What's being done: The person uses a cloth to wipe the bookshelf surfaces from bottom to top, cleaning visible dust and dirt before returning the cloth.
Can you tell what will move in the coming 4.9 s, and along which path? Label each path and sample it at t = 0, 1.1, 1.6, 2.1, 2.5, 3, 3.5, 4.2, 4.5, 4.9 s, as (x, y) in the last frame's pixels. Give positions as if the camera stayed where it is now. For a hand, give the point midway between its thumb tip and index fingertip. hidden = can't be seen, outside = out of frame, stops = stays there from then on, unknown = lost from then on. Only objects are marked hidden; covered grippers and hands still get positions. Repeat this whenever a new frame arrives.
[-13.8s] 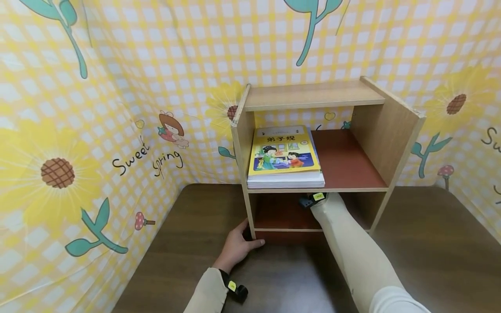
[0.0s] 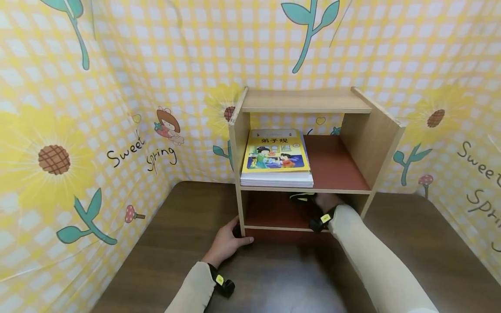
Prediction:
gray and yellow cloth: (302, 197) hidden (305, 202) (311, 207) (316, 211) (322, 217) (328, 224) (335, 231) (338, 234) (347, 232)

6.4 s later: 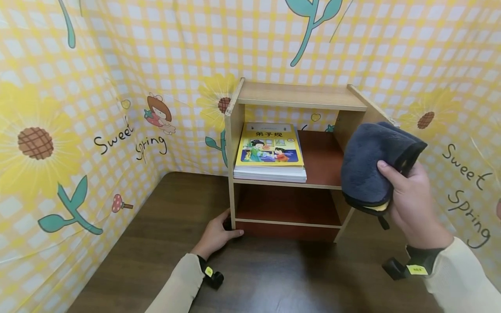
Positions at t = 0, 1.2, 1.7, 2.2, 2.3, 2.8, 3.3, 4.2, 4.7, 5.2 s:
gray and yellow cloth: (377, 165) (338, 145) (324, 156) (316, 167) (316, 167) (316, 166) (316, 161) (309, 150) (307, 145) (305, 144)
right hand: (371, 151) (333, 147) (324, 159) (303, 176) (303, 178) (311, 173) (310, 165) (301, 152) (298, 149) (298, 149)

